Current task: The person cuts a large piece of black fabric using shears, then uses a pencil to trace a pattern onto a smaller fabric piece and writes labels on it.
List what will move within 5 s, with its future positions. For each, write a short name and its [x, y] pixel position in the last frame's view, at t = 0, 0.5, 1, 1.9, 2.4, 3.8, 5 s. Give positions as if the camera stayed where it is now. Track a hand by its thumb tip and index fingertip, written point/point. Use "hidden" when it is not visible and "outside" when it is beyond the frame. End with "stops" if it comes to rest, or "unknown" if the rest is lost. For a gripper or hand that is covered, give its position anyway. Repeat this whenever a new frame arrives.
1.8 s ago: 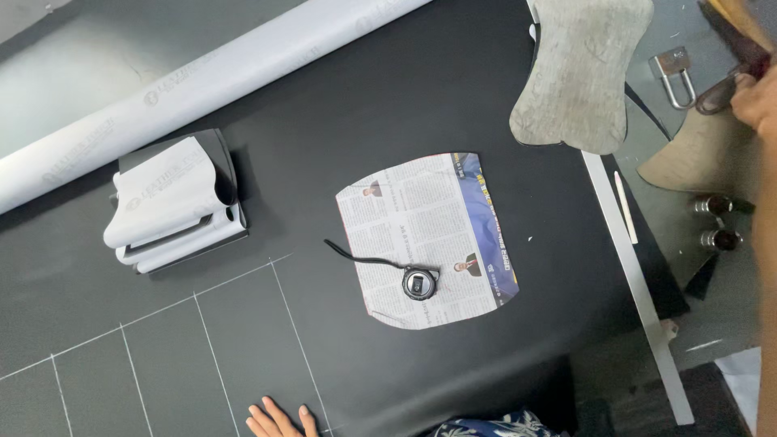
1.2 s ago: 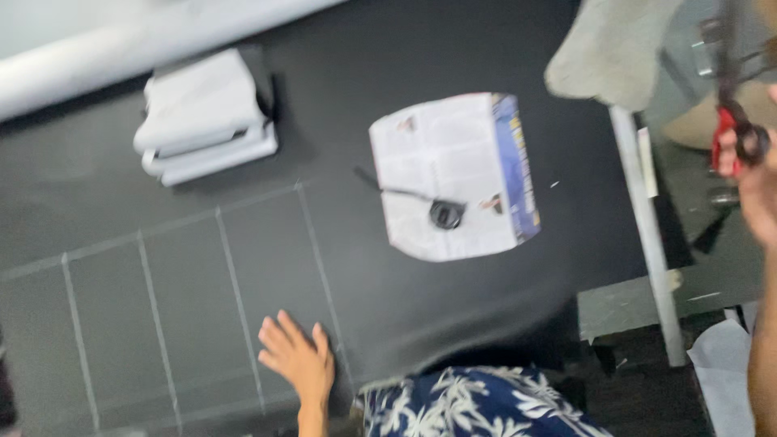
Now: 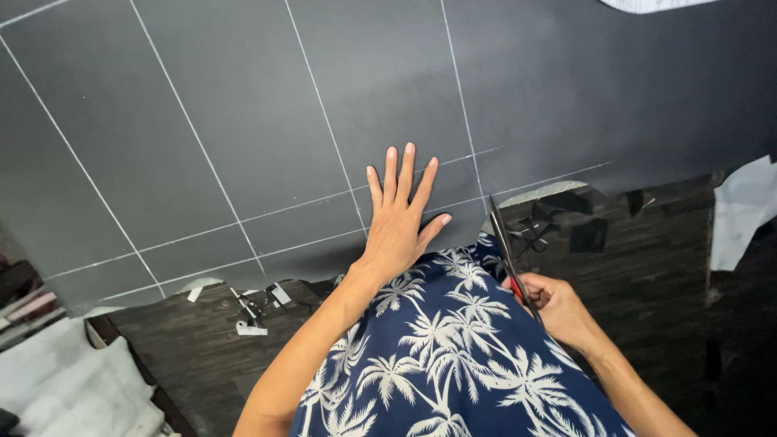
red and black handled shears: [511, 267] [498, 254] [497, 249] [490, 215] [483, 188] [453, 50] outside
right hand: [506, 308]/[502, 293] [491, 305]/[490, 282] [493, 302]/[492, 285] [482, 262]/[481, 246] [469, 233]/[472, 222] [433, 93]/[448, 97] [412, 3]/[435, 14]

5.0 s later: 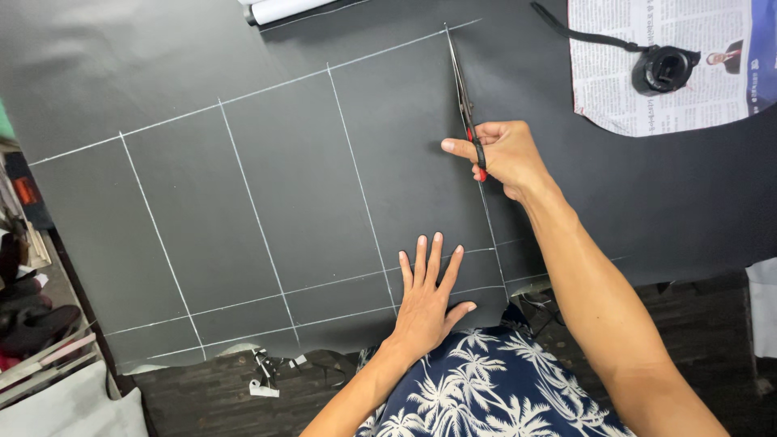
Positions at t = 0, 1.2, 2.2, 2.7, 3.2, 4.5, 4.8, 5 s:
red and black handled shears: [467, 117] [470, 118] [508, 304] [493, 307] [493, 309] [453, 320] [441, 323] [430, 327]
black fabric strip: hidden hidden [406, 338] [412, 333] [416, 327] [420, 324] [417, 325] [416, 329]
right hand: [445, 145]/[464, 151] [452, 143]/[462, 152] [553, 342]/[545, 317] [533, 346]/[527, 321] [528, 352]/[525, 322] [487, 363]/[487, 335] [473, 364]/[476, 337] [456, 363]/[463, 338]

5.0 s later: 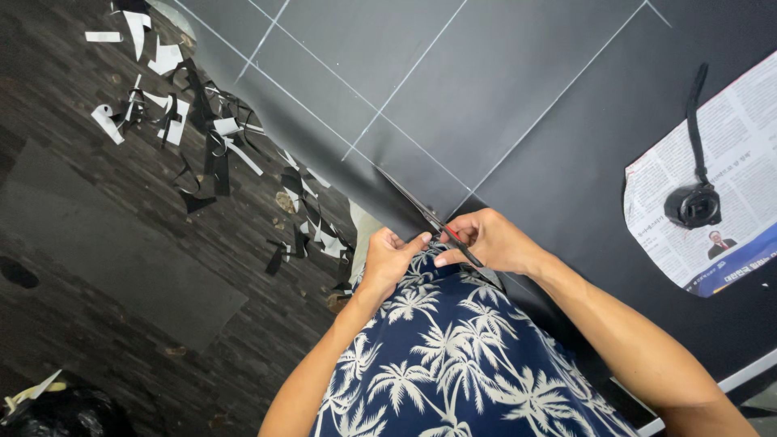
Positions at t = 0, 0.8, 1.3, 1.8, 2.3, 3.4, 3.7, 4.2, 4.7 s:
red and black handled shears: [433, 221] [428, 216] [444, 240] [449, 231] [439, 215] [386, 176] [367, 164] [342, 154] [304, 147]
black fabric strip: [386, 209] [385, 207] [347, 201] [393, 214] [387, 208] [361, 182] [361, 194] [369, 204] [389, 226]
left hand: [427, 234]/[425, 230] [425, 245]/[412, 241] [354, 192]/[347, 195] [385, 197]/[375, 196] [385, 194]/[381, 187] [399, 207]/[396, 199] [411, 217]/[403, 203] [422, 235]/[411, 215] [435, 256]/[422, 229]
right hand: [437, 262]/[448, 250] [429, 251]/[435, 231] [451, 284]/[458, 264] [453, 271]/[456, 254] [446, 260]/[451, 246] [389, 217]/[400, 206] [372, 208]/[385, 197] [348, 200]/[364, 189] [315, 196]/[332, 183]

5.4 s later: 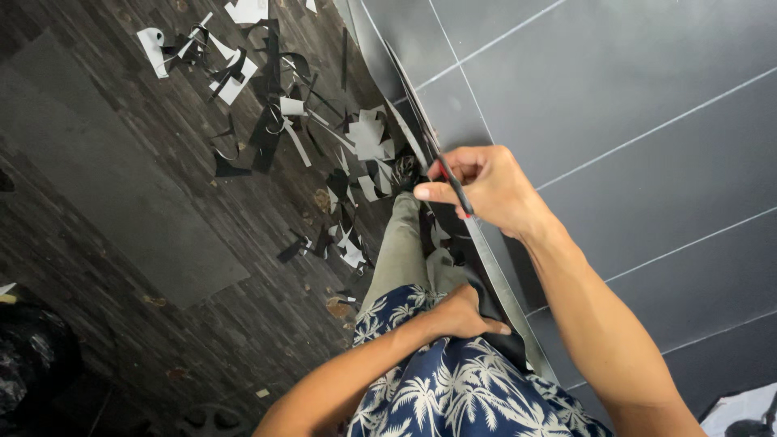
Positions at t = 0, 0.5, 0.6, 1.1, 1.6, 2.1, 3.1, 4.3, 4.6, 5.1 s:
red and black handled shears: [430, 136] [403, 103] [399, 100] [387, 74] [379, 50] [532, 66] outside outside outside outside
black fabric strip: [461, 255] [454, 246] [453, 246] [450, 245] [454, 252] hidden hidden hidden hidden hidden
left hand: [504, 332]/[472, 315] [504, 341]/[482, 318] [503, 342]/[486, 318] [499, 346]/[487, 326] [495, 343]/[487, 321] [461, 207]/[443, 199] outside outside outside unknown
right hand: [420, 192]/[435, 184] [392, 160]/[410, 155] [387, 156]/[405, 151] [372, 130]/[393, 126] [358, 105]/[382, 104] [511, 141]/[520, 114] outside outside outside outside

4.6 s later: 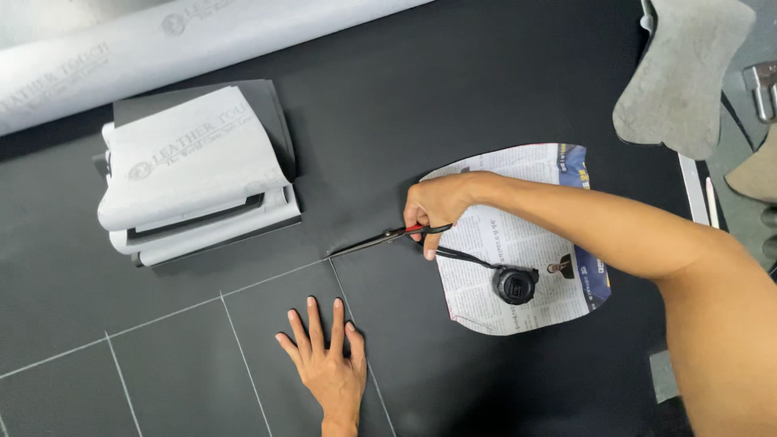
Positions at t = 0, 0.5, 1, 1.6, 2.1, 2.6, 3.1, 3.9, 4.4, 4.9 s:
red and black handled shears: [392, 234] [390, 241] [389, 240] [388, 238] [387, 240] [388, 244] [388, 245] [376, 258] [370, 260] [355, 268]
right hand: [431, 259]/[424, 242] [428, 266]/[419, 247] [427, 265]/[418, 246] [423, 264]/[414, 244] [424, 265]/[414, 246] [426, 270]/[417, 249] [425, 271]/[416, 252] [410, 282]/[407, 263] [404, 284]/[402, 266] [390, 295]/[389, 271]

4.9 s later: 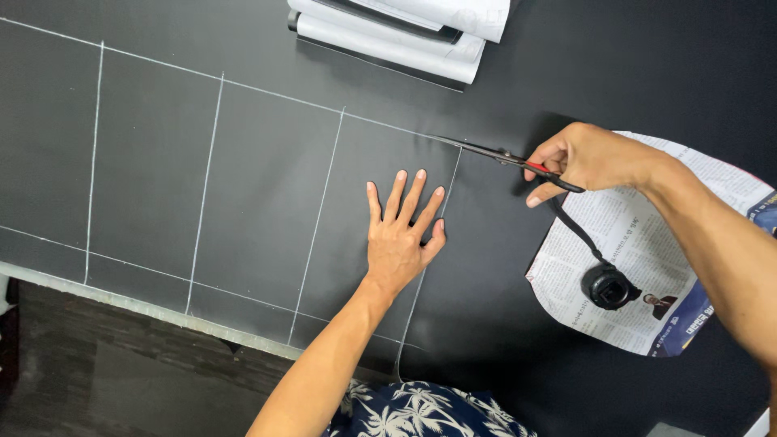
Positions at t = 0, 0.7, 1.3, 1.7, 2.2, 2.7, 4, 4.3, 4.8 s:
red and black handled shears: [507, 158] [493, 149] [487, 149] [488, 148] [491, 146] [491, 145] [481, 149] [483, 161] [466, 163]
left hand: [439, 221]/[442, 188] [459, 220]/[465, 188] [440, 209]/[439, 178] [408, 192]/[398, 157] [408, 189]/[399, 152] [410, 189]/[399, 152] [406, 195]/[397, 159] [423, 209]/[405, 171] [419, 215]/[398, 177]
right hand: [525, 206]/[533, 184] [512, 197]/[514, 166] [511, 198]/[513, 174] [513, 195]/[516, 170] [514, 193]/[517, 168] [512, 193]/[516, 168] [507, 197]/[509, 173] [504, 207]/[507, 182] [482, 208]/[490, 190]

